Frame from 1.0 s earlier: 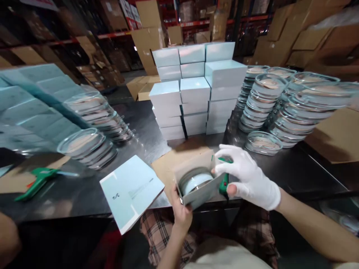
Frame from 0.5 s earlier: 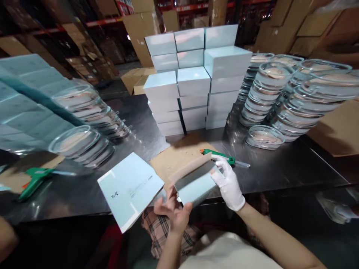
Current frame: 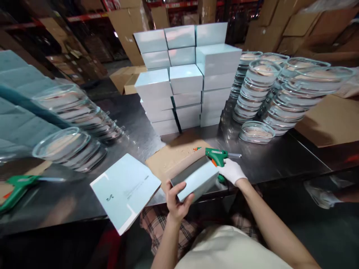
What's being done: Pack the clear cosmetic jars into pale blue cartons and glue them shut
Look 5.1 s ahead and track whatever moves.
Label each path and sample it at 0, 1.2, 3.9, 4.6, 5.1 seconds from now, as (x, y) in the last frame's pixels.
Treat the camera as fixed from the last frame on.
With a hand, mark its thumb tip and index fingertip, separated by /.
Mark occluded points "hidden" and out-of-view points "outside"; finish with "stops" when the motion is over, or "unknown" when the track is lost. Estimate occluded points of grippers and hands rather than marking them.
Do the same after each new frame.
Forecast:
pale blue carton: (194, 179) (195, 197) (185, 62) stops
green hot glue gun: (217, 156) (225, 163) (208, 155) (216, 158) (216, 158)
pale blue carton: (125, 190) (125, 190) (117, 196) (194, 224) (194, 198)
left hand: (189, 197)/(182, 189) (185, 193)/(182, 189) (101, 206)/(86, 207) (188, 235)/(182, 203) unknown
right hand: (217, 169)/(221, 168) (219, 171)/(220, 175) (207, 169)/(202, 161) (203, 217)/(194, 223) (218, 203)/(217, 171)

